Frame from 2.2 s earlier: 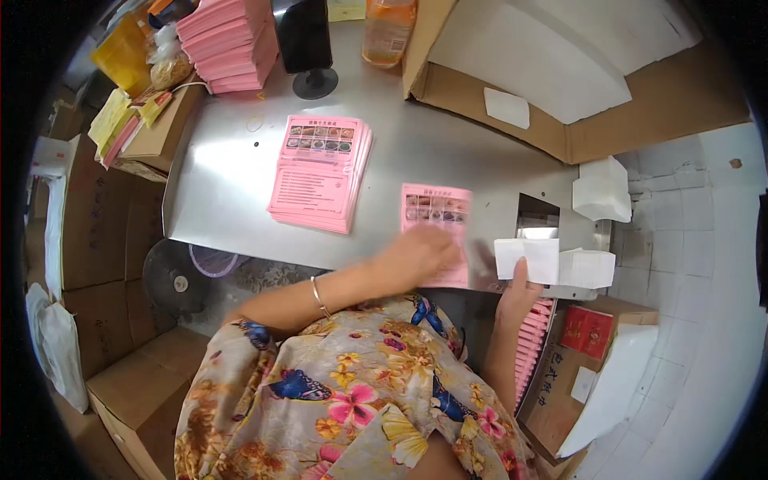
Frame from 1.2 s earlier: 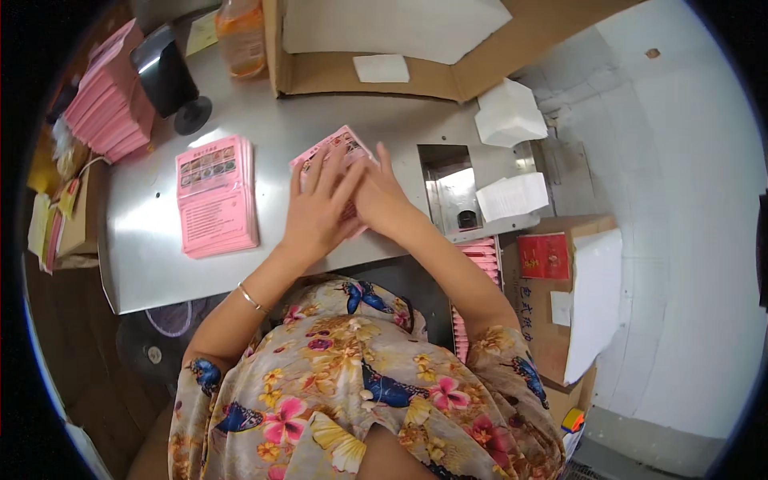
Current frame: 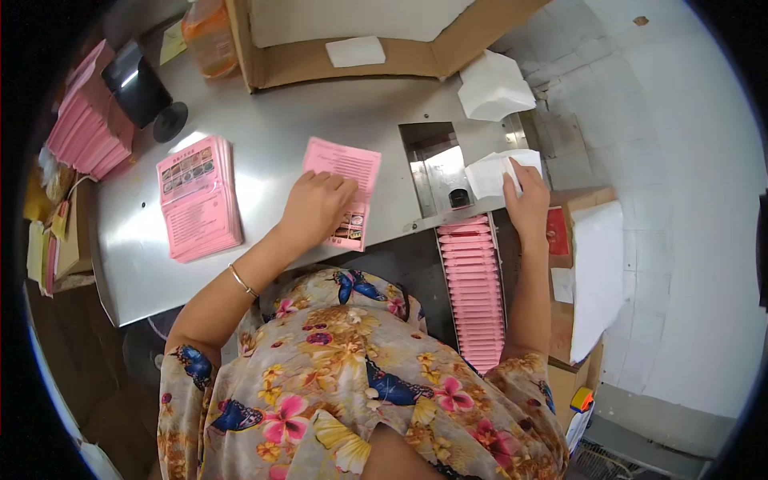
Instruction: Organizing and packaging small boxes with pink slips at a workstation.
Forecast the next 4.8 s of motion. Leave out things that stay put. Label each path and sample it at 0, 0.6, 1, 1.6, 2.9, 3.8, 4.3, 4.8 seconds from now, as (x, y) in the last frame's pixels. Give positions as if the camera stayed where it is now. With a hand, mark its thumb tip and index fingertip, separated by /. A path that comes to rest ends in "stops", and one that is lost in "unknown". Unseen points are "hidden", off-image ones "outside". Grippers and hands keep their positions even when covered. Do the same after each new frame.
pink printed sleeve: (338, 193) (333, 200) (370, 189) (404, 178) hidden hidden hidden hidden
pink printed sleeve: (194, 198) (194, 198) (194, 198) (194, 198) (202, 197) (334, 201) (366, 173) (366, 176)
small white tissue bundle: (523, 166) (515, 165) (380, 226) hidden hidden hidden hidden hidden
left hand: (342, 203)/(342, 194) (324, 214)/(323, 206) (357, 218)/(363, 181) (247, 204)/(242, 163) (235, 184)/(236, 179) (307, 225)/(316, 193) (367, 215)/(379, 165) (359, 200)/(359, 183)
right hand: (508, 176)/(511, 160) (514, 171)/(516, 150) (397, 224)/(383, 205) (407, 186)/(404, 175) (491, 173)/(493, 162) (502, 173)/(504, 148) (358, 180)/(347, 161) (474, 179)/(477, 161)

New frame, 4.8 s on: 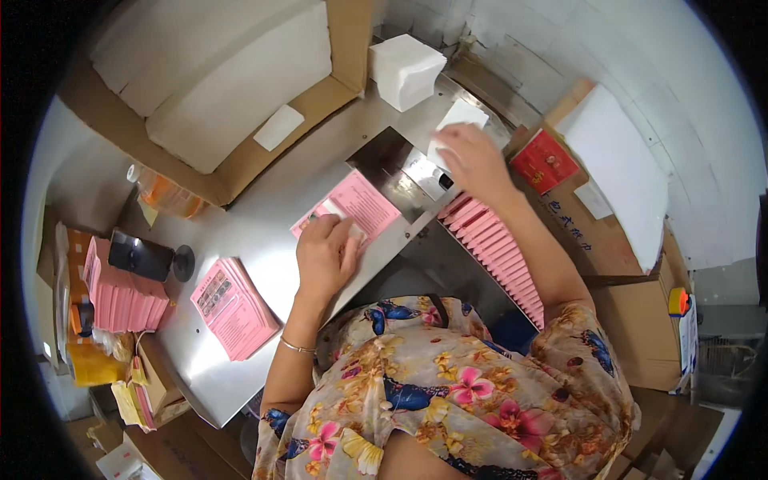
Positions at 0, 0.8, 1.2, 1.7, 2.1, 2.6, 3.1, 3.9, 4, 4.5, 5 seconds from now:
pink printed sleeve: (348, 216) (351, 248) (357, 248) (365, 209) (347, 200) (405, 171) (431, 180) hidden hidden hidden hidden
pink printed sleeve: (232, 308) (232, 308) (232, 308) (232, 308) (232, 308) (234, 302) (338, 238) (362, 210) (359, 211) (358, 212) (370, 244)
small white tissue bundle: hidden (460, 142) (462, 139) (388, 235) hidden hidden hidden hidden hidden hidden hidden
small white tissue bundle: hidden hidden hidden hidden hidden hidden (470, 131) (382, 232) hidden hidden hidden
left hand: (355, 238)/(347, 225) (351, 282)/(345, 253) (355, 281)/(349, 254) (376, 250)/(355, 215) (365, 237)/(337, 193) (230, 306)/(222, 291) (344, 249)/(343, 243) (366, 244)/(357, 211) (379, 242)/(360, 199) (353, 234)/(350, 223) (362, 255)/(361, 238)
right hand: (438, 161)/(430, 145) (457, 150)/(454, 131) (461, 147)/(455, 130) (396, 232)/(371, 230) (361, 210)/(350, 204) (421, 193)/(413, 184) (456, 152)/(453, 140) (394, 239)/(369, 235) (363, 223)/(344, 210) (431, 169)/(423, 152) (453, 154)/(450, 139)

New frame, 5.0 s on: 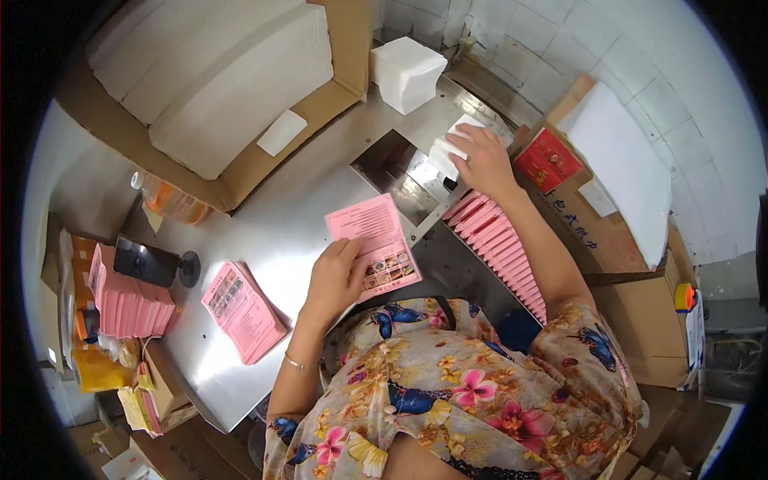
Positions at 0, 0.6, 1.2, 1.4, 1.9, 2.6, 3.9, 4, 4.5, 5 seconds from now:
pink printed sleeve: (373, 247) (369, 247) (363, 208) (359, 198) (365, 201) (397, 190) hidden hidden hidden hidden
pink printed sleeve: (242, 312) (242, 312) (242, 312) (242, 312) (242, 312) (242, 311) (333, 253) (335, 251) (328, 216) (342, 208)
small white tissue bundle: hidden hidden hidden hidden hidden hidden (464, 138) (453, 155) hidden hidden
left hand: (365, 258)/(364, 242) (361, 279)/(357, 250) (388, 241)/(370, 200) (389, 243)/(376, 203) (392, 259)/(390, 239) (236, 299)/(231, 284) (327, 272)/(329, 250) (331, 272)/(327, 246) (373, 244)/(349, 199) (364, 234)/(355, 216)
right hand: (453, 154)/(450, 138) (459, 154)/(453, 135) (378, 217)/(361, 206) (375, 203)/(361, 193) (364, 216)/(361, 217) (417, 197)/(404, 189) (471, 148)/(456, 116) (456, 163)/(440, 134) (335, 228)/(319, 214) (450, 162)/(448, 145)

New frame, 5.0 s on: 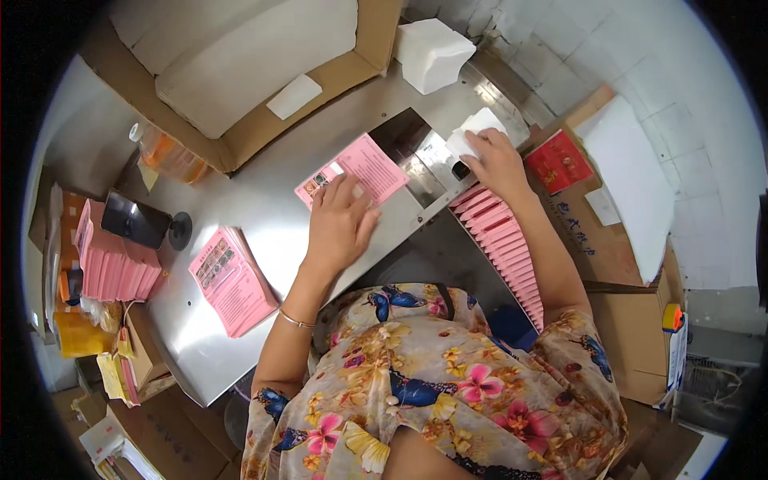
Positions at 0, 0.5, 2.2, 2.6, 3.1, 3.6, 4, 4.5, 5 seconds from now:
pink printed sleeve: (354, 181) (355, 228) (360, 211) (363, 193) (415, 169) (440, 156) hidden hidden hidden
pink printed sleeve: (230, 282) (230, 282) (230, 282) (230, 282) (230, 282) (230, 282) (228, 279) (352, 224) (359, 208)
small white tissue bundle: (474, 138) (475, 137) (381, 245) hidden hidden hidden hidden hidden hidden
small white tissue bundle: hidden hidden hidden hidden hidden (488, 133) (483, 138) (447, 157) (386, 235)
left hand: (372, 210)/(364, 191) (358, 247)/(357, 232) (362, 250)/(346, 215) (383, 232)/(358, 188) (374, 230)/(360, 201) (369, 231)/(361, 210) (232, 282)/(225, 257) (353, 235)/(357, 217) (359, 237)/(353, 202)
right hand: (467, 150)/(468, 133) (481, 147)/(472, 126) (391, 234)/(374, 224) (380, 202)/(365, 193) (439, 177)/(427, 168) (477, 155)/(475, 138) (490, 143)/(481, 120) (460, 164)/(435, 137) (399, 228)/(375, 224)

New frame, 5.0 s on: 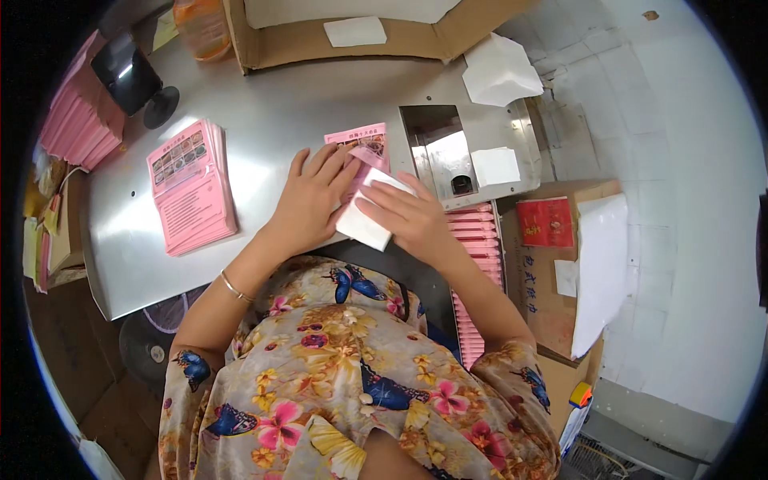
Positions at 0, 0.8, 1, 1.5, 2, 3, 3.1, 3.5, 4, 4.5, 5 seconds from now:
pink printed sleeve: (360, 172) (376, 165) (359, 149) (361, 158) (360, 161) (362, 158) (373, 161) (436, 166) (450, 172) hidden hidden
small white tissue bundle: hidden hidden hidden hidden hidden (503, 167) (503, 167) (503, 167) (474, 168) (581, 68) (535, 84)
left hand: (343, 200)/(356, 162) (369, 202)/(384, 146) (359, 184)/(364, 131) (359, 176)/(358, 162) (347, 161)/(359, 146) (370, 207)/(386, 155) (366, 203)/(382, 153) (356, 192)/(358, 172) (363, 190)/(366, 176) (462, 120)/(459, 93) (485, 112)/(471, 71)
right hand: (388, 210)/(369, 195) (376, 165)/(363, 148) (378, 169)/(360, 148) (486, 178)/(491, 164) (492, 170)/(499, 154) (377, 185)/(365, 171) (382, 171)/(370, 156) (453, 175)/(456, 154) (475, 168)/(475, 152) (552, 81)/(560, 74) (510, 92)/(511, 93)

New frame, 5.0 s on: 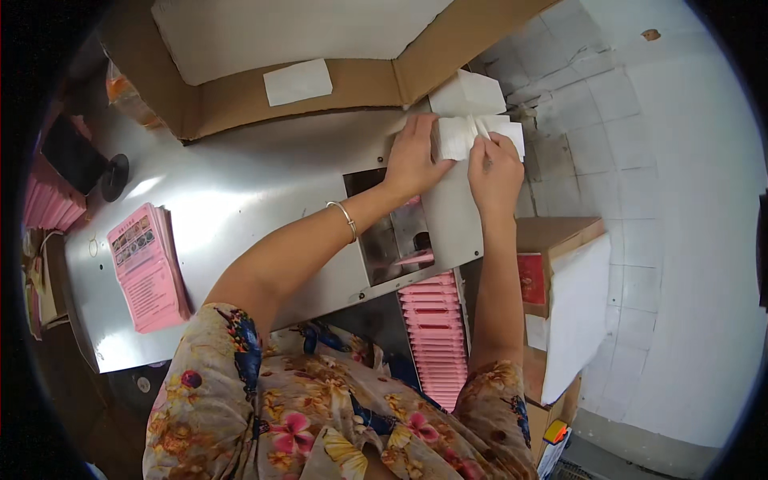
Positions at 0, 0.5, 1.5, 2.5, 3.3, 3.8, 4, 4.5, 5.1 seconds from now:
pink printed sleeve: (145, 266) (145, 266) (145, 266) (277, 277) (316, 255) (293, 226) (295, 230) (299, 263) (294, 254)
small white tissue bundle: (504, 137) (513, 219) (301, 274) (347, 281) (298, 326) hidden hidden hidden hidden
stack of white tissues: (460, 137) (472, 209) stops
small white tissue bundle: hidden hidden hidden hidden hidden hidden hidden (505, 200) (386, 262)
left hand: (449, 162)/(434, 114) (454, 239)/(441, 175) (304, 281)/(278, 223) (289, 295)/(295, 281) (303, 281)/(304, 242) (314, 271)/(317, 223) (295, 266)/(283, 228) (304, 271)/(302, 256) (291, 285)/(290, 251)
right hand: (477, 141)/(480, 139) (506, 219)/(524, 188) (328, 265)/(325, 249) (364, 263)/(358, 236) (328, 296)/(313, 280) (293, 233)/(273, 213) (360, 251)/(337, 234) (482, 205)/(486, 189) (403, 257)/(395, 237)

